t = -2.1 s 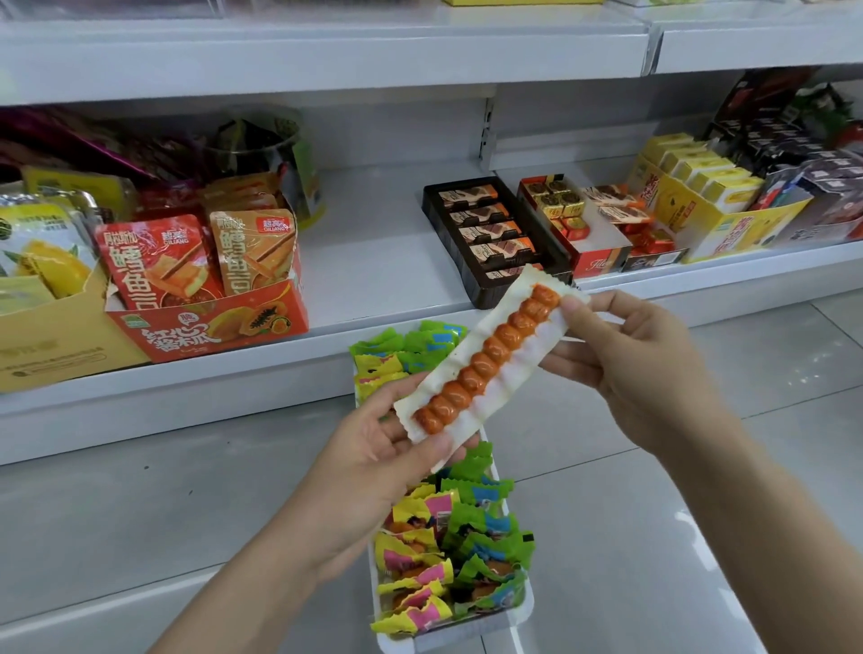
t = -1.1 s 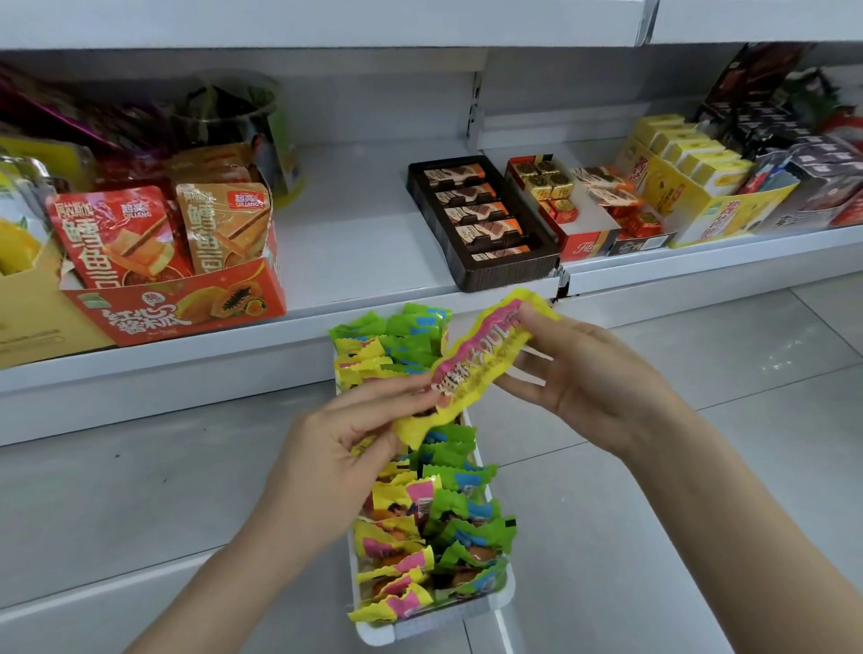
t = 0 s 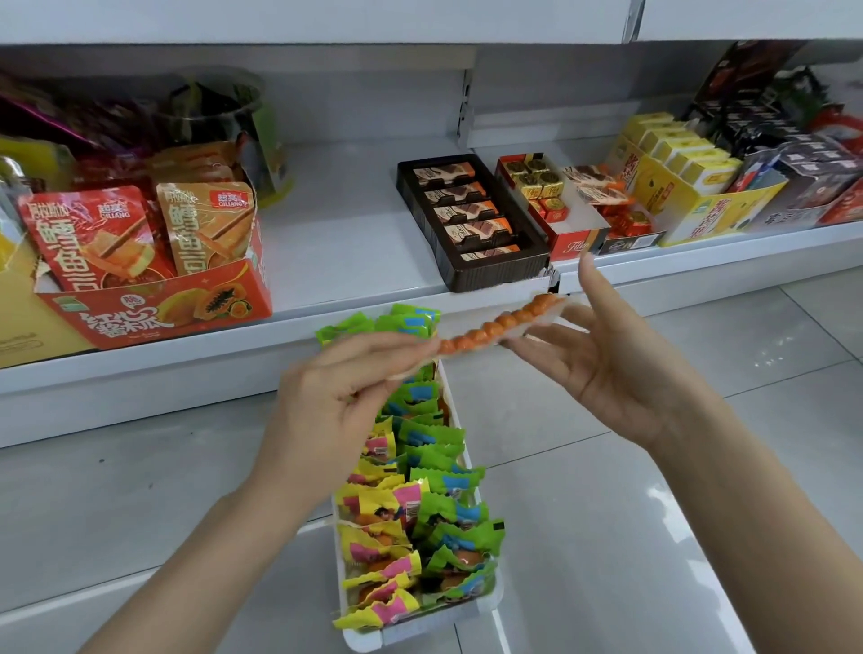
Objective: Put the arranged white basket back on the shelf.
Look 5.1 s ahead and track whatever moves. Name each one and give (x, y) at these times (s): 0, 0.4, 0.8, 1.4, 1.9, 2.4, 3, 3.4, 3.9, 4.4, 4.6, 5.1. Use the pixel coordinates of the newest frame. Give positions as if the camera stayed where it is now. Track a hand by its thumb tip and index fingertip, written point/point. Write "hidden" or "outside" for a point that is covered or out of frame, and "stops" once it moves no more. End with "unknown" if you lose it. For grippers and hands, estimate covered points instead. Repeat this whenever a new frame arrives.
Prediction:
yellow and pink sausage packet: (494, 328) (567, 316) (488, 355) (447, 399) (439, 410) stops
yellow and pink sausage packet: hidden hidden hidden hidden hidden hidden (551, 395) (529, 380) (495, 379) (485, 368) (500, 388) (499, 369)
left hand: (401, 370)/(427, 333) (472, 441)/(467, 387) (448, 461)/(449, 444) (430, 462)/(448, 452) (424, 459)/(443, 447) (419, 411)/(443, 385) (445, 412)/(460, 382) (494, 454)/(519, 425) (432, 428)/(486, 416) (414, 396)/(451, 389) (470, 463)/(481, 417) (443, 454)/(430, 400)
right hand: (567, 262)/(521, 303) (598, 278)/(594, 305) (512, 307)/(525, 339) (442, 365)/(460, 396) (442, 410)/(443, 398) (454, 431)/(452, 439) (639, 343)/(641, 361) (597, 285)/(579, 295) (563, 309)/(536, 315) (563, 305)/(535, 326) (570, 297)/(517, 330) (552, 322)/(535, 306)

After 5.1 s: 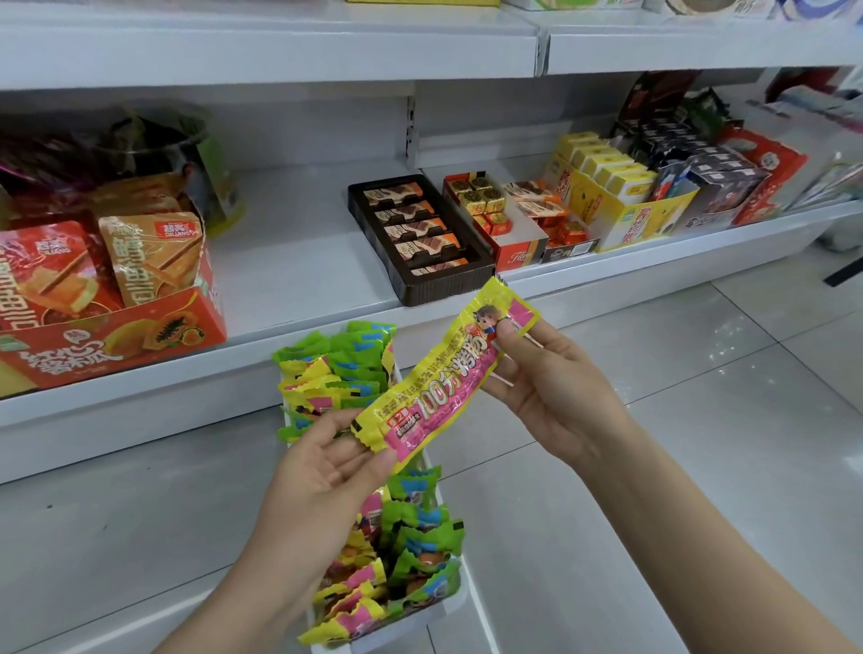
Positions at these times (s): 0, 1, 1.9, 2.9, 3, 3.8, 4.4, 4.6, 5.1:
white plastic basket of snacks: (391, 492) (391, 492) (391, 492) (391, 492) (391, 492) (340, 495) (352, 487) (355, 484) (361, 479)
yellow and pink sausage packet: (445, 375) (471, 391) (465, 417) (425, 466) stops
left hand: (397, 460)/(385, 410) (412, 462)/(421, 461) (413, 497)/(429, 496) (369, 478)/(389, 456) (312, 452)/(321, 420) (328, 540)/(313, 474) (373, 640)/(321, 551) (379, 630)/(358, 564) (292, 595)/(273, 519)
right hand: (494, 328)/(478, 314) (513, 340)/(506, 367) (487, 384)/(494, 407) (415, 444)/(434, 464) (427, 434)/(438, 451) (395, 507)/(388, 489) (430, 608)/(432, 530) (422, 612)/(411, 570) (414, 591)/(436, 533)

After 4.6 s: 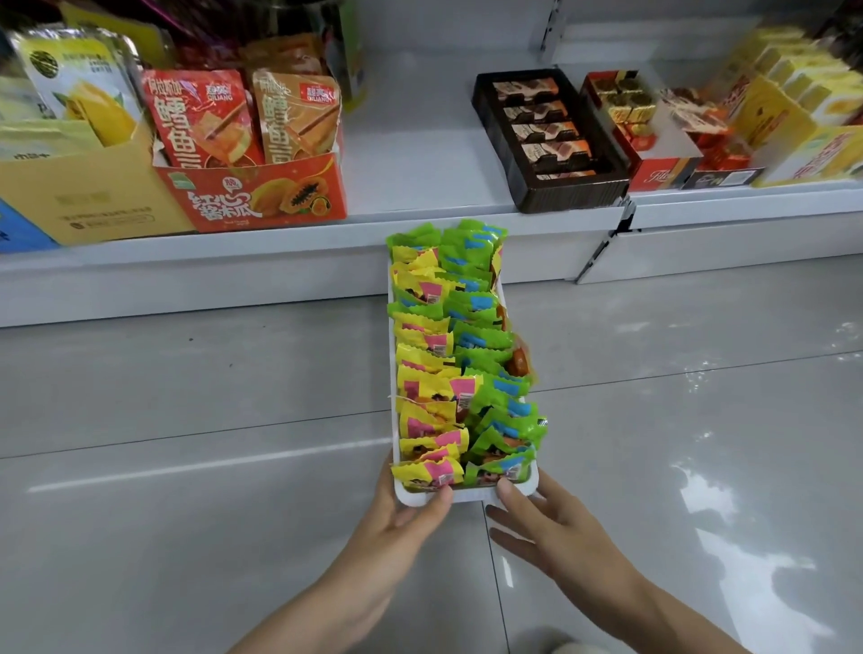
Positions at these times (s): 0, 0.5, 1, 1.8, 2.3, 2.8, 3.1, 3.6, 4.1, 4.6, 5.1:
white plastic basket of snacks: (458, 364) (458, 366) (500, 374) (532, 361) (560, 314) (530, 183) (523, 166) (501, 118) (458, 119) (441, 112) (445, 104)
left hand: (456, 492)/(439, 440) (384, 447)/(372, 384) (465, 288)/(434, 221) (495, 344)/(471, 308) (496, 281)/(461, 191) (470, 113)/(436, 27) (496, 54)/outside (456, 46)/outside (425, 190)/(381, 35) (401, 114)/(390, 105) (258, 205)/(246, 155)
right hand: (497, 488)/(485, 457) (486, 474)/(512, 433) (594, 445)/(566, 416) (596, 399)/(591, 400) (617, 389)/(603, 389) (538, 252)/(573, 270) (512, 242)/(562, 259) (503, 152)/(605, 164) (488, 200)/(537, 120) (471, 128)/(491, 73) (393, 194)/(385, 202)

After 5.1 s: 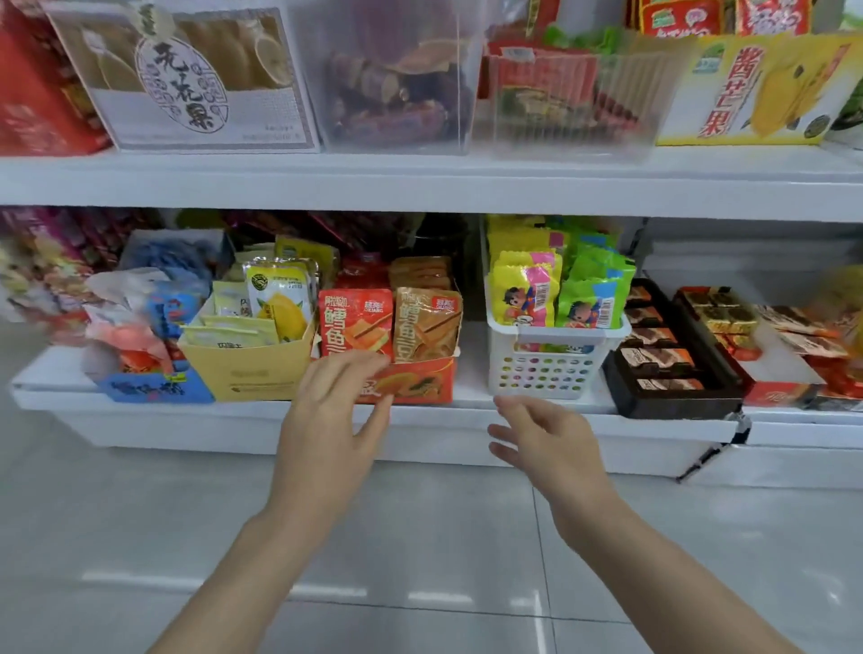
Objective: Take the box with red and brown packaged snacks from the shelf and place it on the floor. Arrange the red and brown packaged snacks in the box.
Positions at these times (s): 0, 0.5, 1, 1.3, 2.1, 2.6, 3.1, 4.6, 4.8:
box of red and brown snack packets: (388, 337) (388, 355) (376, 382) (390, 444) (526, 589) (517, 577) stops
red snack packet: (355, 326) (355, 326) (355, 326) (355, 326) (355, 326) (355, 326) (488, 612) (551, 562) (535, 555)
left hand: (386, 400)/(386, 360) (374, 405)/(383, 392) (337, 396)/(326, 367) (352, 486)/(337, 420) (477, 644)/(454, 558) (472, 586)/(458, 552) (469, 584)/(461, 584) (519, 599)/(520, 572) (497, 592)/(496, 563)
right hand: (503, 397)/(493, 402) (435, 361)/(453, 359) (439, 402)/(454, 375) (461, 487)/(479, 435) (565, 633)/(557, 581) (562, 599)/(569, 558) (503, 605)/(506, 587) (590, 494)/(547, 504) (576, 514)/(549, 518)

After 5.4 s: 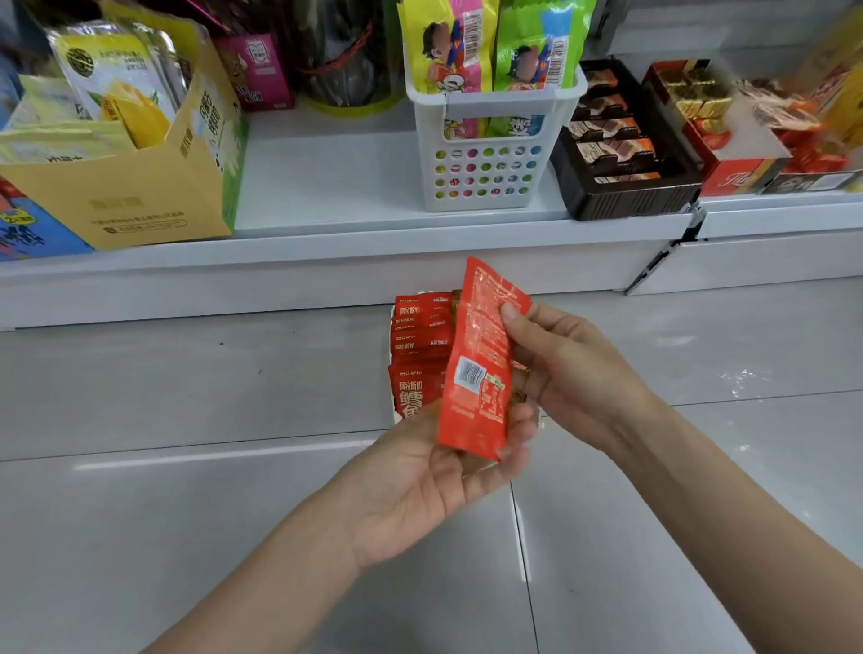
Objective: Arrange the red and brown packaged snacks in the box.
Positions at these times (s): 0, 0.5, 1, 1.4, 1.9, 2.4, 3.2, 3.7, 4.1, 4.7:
red snack packet: (483, 359) (475, 367) (486, 360) (470, 366) (437, 380) (377, 396) (359, 407) (362, 387) (415, 389) (436, 421)
left hand: (488, 397)/(515, 400) (448, 399)/(446, 383) (454, 424)/(447, 396) (445, 413)/(443, 391) (434, 386)/(427, 356) (366, 390)/(372, 374) (351, 414)/(343, 381) (365, 364)/(357, 359) (409, 360)/(403, 353) (409, 407)/(412, 405)
right hand: (505, 311)/(484, 315) (507, 306)/(487, 312) (515, 306)/(506, 307) (498, 314)/(494, 312) (458, 324)/(454, 322) (404, 328)/(402, 326) (450, 379)/(453, 371) (457, 375)/(461, 372) (461, 376)/(462, 375) (466, 373)/(467, 374)

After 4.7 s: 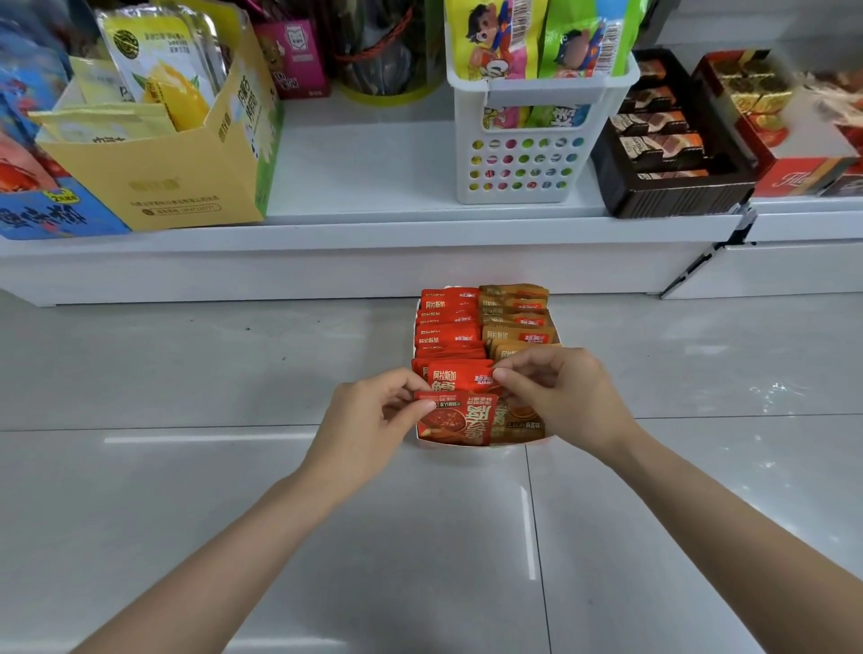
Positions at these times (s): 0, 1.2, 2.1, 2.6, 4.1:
red snack packet: (458, 378) (518, 340) (474, 329) (472, 328) (511, 306)
left hand: (432, 403)/(436, 401) (430, 367)/(453, 378) (435, 332)/(482, 348) (447, 352)/(473, 359) (507, 364)/(534, 374)
right hand: (492, 371)/(493, 373) (553, 280)/(544, 297) (511, 274)/(495, 290) (516, 284)/(504, 294) (510, 265)/(492, 275)

